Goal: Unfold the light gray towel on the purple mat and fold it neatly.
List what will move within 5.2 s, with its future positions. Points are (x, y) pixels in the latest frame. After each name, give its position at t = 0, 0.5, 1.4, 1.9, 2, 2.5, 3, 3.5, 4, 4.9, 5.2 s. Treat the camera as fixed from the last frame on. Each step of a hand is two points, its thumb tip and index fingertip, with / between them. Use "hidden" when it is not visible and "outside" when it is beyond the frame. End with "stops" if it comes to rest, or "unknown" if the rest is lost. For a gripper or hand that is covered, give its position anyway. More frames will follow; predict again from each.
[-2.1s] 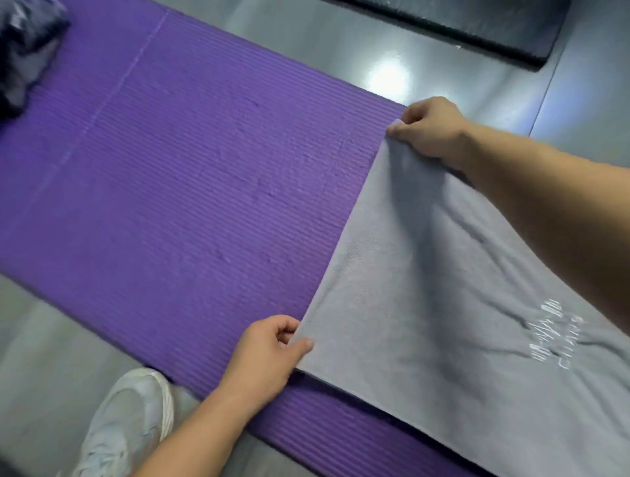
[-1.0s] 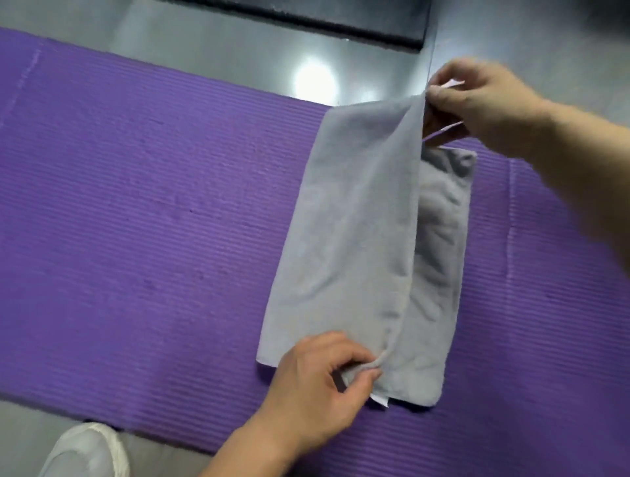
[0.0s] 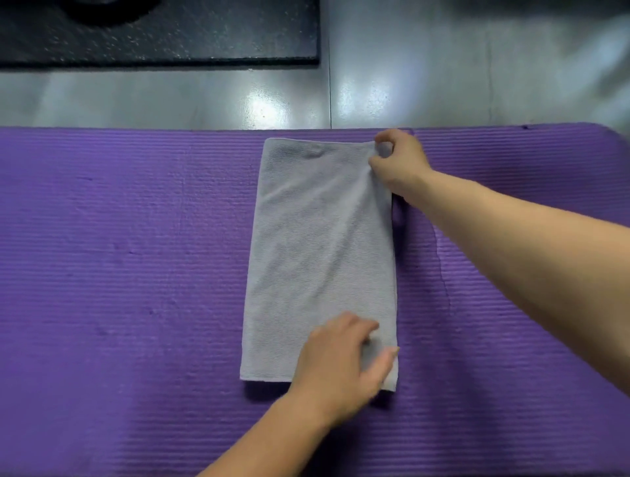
light gray towel: (321, 261) (322, 261) (294, 247) (326, 253) (324, 255) (321, 262) (325, 255) (326, 254) (327, 254) (326, 250) (325, 244)
left hand: (394, 349)/(380, 333) (275, 206)/(249, 195) (172, 214)/(155, 216) (223, 252)/(197, 250) (224, 251)/(201, 245) (297, 228)/(297, 199) (250, 220)/(230, 193) (269, 309)/(263, 268) (285, 327)/(273, 314) (278, 317)/(279, 310) (277, 296)/(270, 295)
right hand: (375, 159)/(371, 144) (366, 268)/(391, 260) (393, 257)/(399, 253) (400, 212)/(423, 203) (410, 243)/(430, 212) (313, 234)/(314, 208) (369, 219)/(381, 188) (383, 292)/(393, 256) (363, 323)/(370, 312) (368, 306)/(377, 305) (379, 303)/(381, 301)

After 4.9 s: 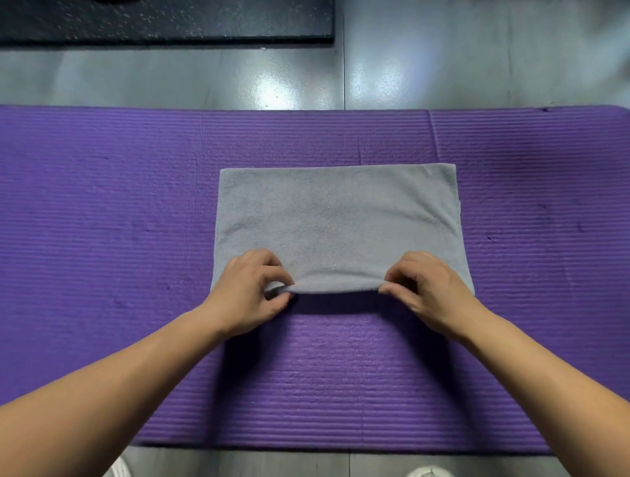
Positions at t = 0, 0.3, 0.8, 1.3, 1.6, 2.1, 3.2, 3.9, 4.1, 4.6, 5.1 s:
light gray towel: (340, 230) (339, 224) (339, 198) (337, 195) (330, 195) (329, 195) (337, 193) (352, 181) (345, 183) (374, 179) (365, 190)
left hand: (292, 294)/(292, 288) (291, 274)/(284, 273) (288, 165)/(277, 169) (289, 160)/(274, 162) (293, 173)/(285, 162) (263, 200)/(253, 171) (242, 196)/(223, 176) (247, 166)/(259, 183) (322, 208)/(319, 168) (346, 193)/(346, 177) (337, 168)/(318, 176)
right hand: (380, 285)/(389, 285) (391, 283)/(393, 282) (383, 165)/(387, 167) (381, 158)/(389, 159) (337, 205)/(341, 179) (335, 203)/(341, 175) (364, 190)/(371, 169) (289, 211)/(290, 183) (346, 158)/(336, 146) (363, 204)/(357, 162) (365, 198)/(363, 169)

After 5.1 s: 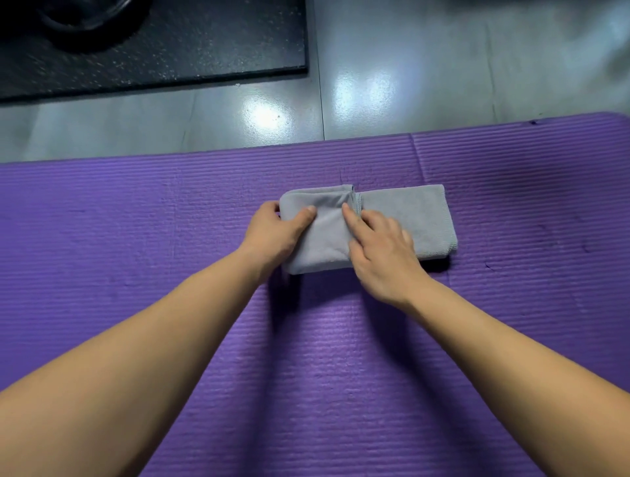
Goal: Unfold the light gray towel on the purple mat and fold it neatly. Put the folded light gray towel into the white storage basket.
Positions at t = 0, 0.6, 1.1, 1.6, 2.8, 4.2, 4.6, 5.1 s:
light gray towel: (349, 226) (333, 241) (350, 242) (359, 236) (332, 249) hidden hidden hidden
left hand: (317, 206)/(299, 214) (269, 240)/(277, 250) (322, 284)/(318, 217) (343, 231)/(322, 231) (317, 244)/(323, 254) unknown
right hand: (349, 236)/(345, 204) (305, 288)/(318, 253) (349, 259)/(337, 249) (367, 230)/(383, 225) (339, 246)/(350, 231) unknown

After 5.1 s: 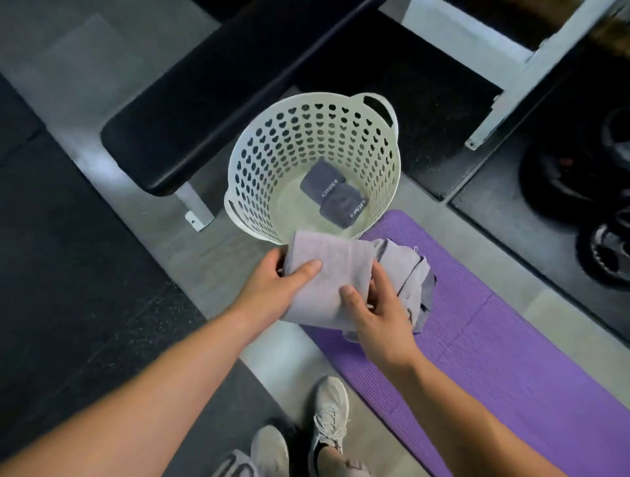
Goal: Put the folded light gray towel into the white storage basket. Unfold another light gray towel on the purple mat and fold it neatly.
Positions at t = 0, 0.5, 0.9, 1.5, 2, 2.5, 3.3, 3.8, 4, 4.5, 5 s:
light gray towel: (329, 280) (308, 190) (298, 199) (296, 210) stops
light gray towel: (400, 275) (400, 275) (400, 275) (400, 275) (400, 275) (400, 275) (400, 275) (400, 275) (391, 283) (398, 294) (485, 376)
left hand: (318, 263)/(308, 252) (304, 174)/(301, 173) (298, 185)/(295, 187) (295, 199)/(293, 199) (293, 196)/(293, 189) (296, 191)/(297, 181) (388, 228)/(383, 224) (392, 285)/(381, 267) (393, 281)/(389, 256) (409, 278)/(400, 275) (517, 362)/(502, 355)
right hand: (346, 286)/(354, 254) (314, 191)/(328, 175) (301, 198)/(326, 190) (294, 217)/(318, 203) (296, 217)/(319, 204) (301, 214)/(314, 207) (393, 307)/(404, 296) (390, 316)/(410, 302) (376, 300)/(406, 287) (408, 306)/(410, 302) (488, 381)/(528, 367)

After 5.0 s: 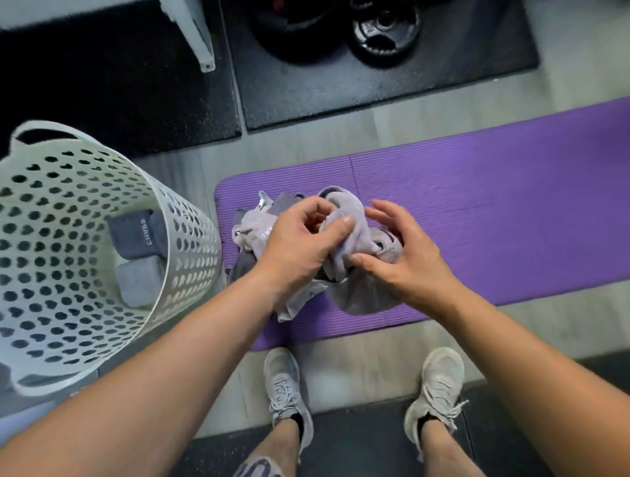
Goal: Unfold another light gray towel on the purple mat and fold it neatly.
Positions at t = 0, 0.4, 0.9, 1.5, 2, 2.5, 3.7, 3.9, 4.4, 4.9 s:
light gray towel: (349, 256) (567, 249) (561, 203) (515, 195) (488, 203) (519, 203) (581, 192) (579, 190) (585, 201) (583, 205)
left hand: (349, 221)/(337, 228) (598, 202)/(577, 203) outside (539, 200)/(535, 204) (547, 194)/(542, 185) (576, 159)/(563, 162) (609, 119)/(605, 128) (624, 108)/(622, 116) outside (614, 135)/(602, 138)
right hand: (350, 261)/(365, 211) (563, 237)/(585, 207) outside (565, 211)/(566, 193) (551, 204)/(543, 191) (570, 176)/(568, 178) outside outside/(625, 201) outside outside

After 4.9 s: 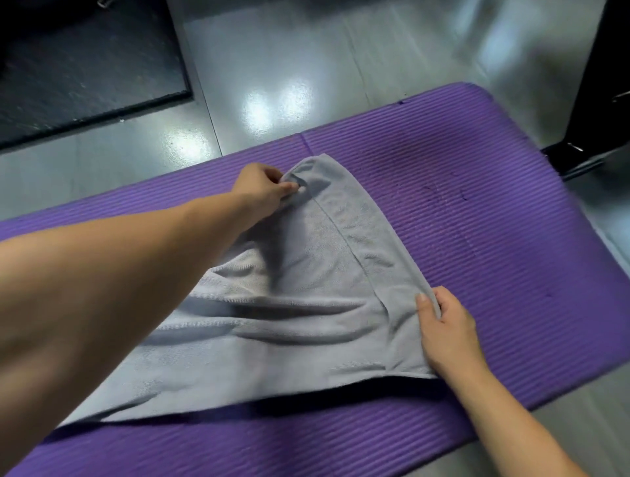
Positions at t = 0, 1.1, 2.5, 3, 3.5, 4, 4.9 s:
light gray towel: (251, 325) (195, 325) (75, 359) outside outside outside outside
left hand: (298, 184)/(287, 191) (182, 231)/(166, 249) outside outside outside outside outside
right hand: (420, 293)/(424, 315) (272, 193)/(291, 177) outside (6, 277)/(14, 285) outside outside outside

